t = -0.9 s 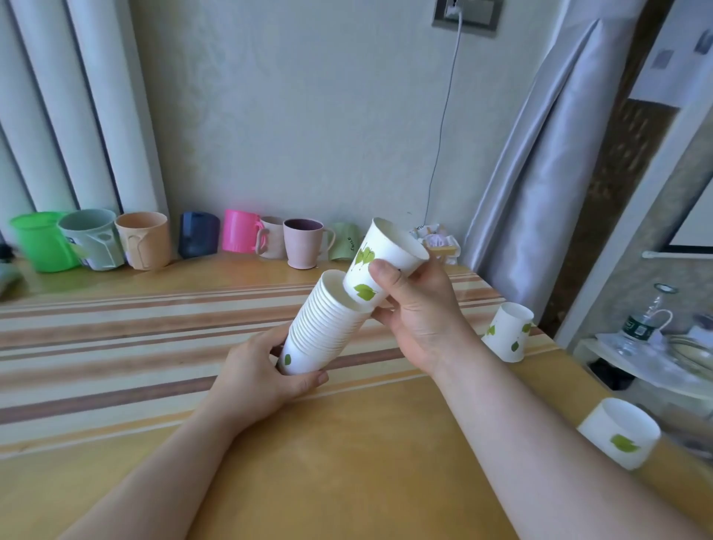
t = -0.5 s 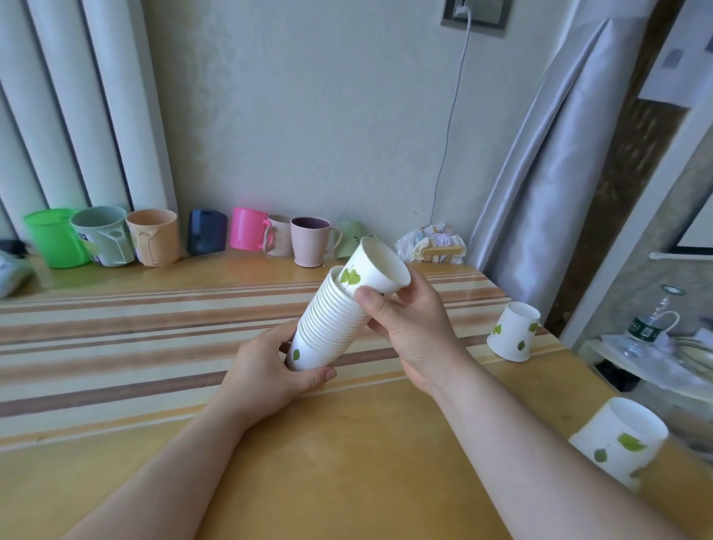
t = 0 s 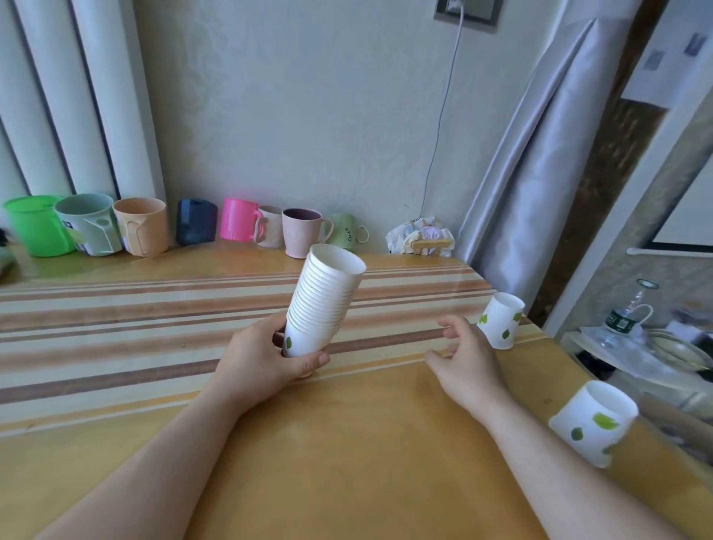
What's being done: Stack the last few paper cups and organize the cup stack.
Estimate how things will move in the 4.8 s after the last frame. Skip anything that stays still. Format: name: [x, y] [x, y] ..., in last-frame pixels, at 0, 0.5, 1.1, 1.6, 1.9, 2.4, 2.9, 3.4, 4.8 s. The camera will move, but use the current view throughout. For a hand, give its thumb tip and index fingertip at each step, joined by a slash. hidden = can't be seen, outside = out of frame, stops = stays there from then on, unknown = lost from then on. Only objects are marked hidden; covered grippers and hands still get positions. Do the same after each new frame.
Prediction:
stack of white paper cups: [320, 303] [327, 308] [316, 302] [317, 303] [321, 304] [334, 313] [369, 333] [387, 350] [361, 332]
white paper cup with green leaves: [500, 321] [494, 315] [346, 343] [406, 317] [415, 298] [389, 269] hidden hidden hidden
white paper cup with green leaves: [594, 422] [594, 422] [594, 422] [594, 422] [594, 422] [594, 422] [594, 422] [595, 439] [404, 285]
left hand: [326, 360]/[310, 336] [330, 364]/[313, 336] [324, 355]/[306, 335] [327, 356]/[308, 326] [325, 356]/[309, 327] [332, 366]/[325, 320] [356, 398]/[341, 362] [372, 429]/[371, 379] [362, 398]/[352, 361]
right hand: [429, 353]/[434, 324] [470, 321]/[484, 316] [329, 304]/[359, 284] [390, 336]/[410, 290] [406, 300]/[430, 278] [374, 283]/[393, 256] [456, 362]/[447, 324] [560, 433]/[556, 359] [385, 313]/[431, 261]

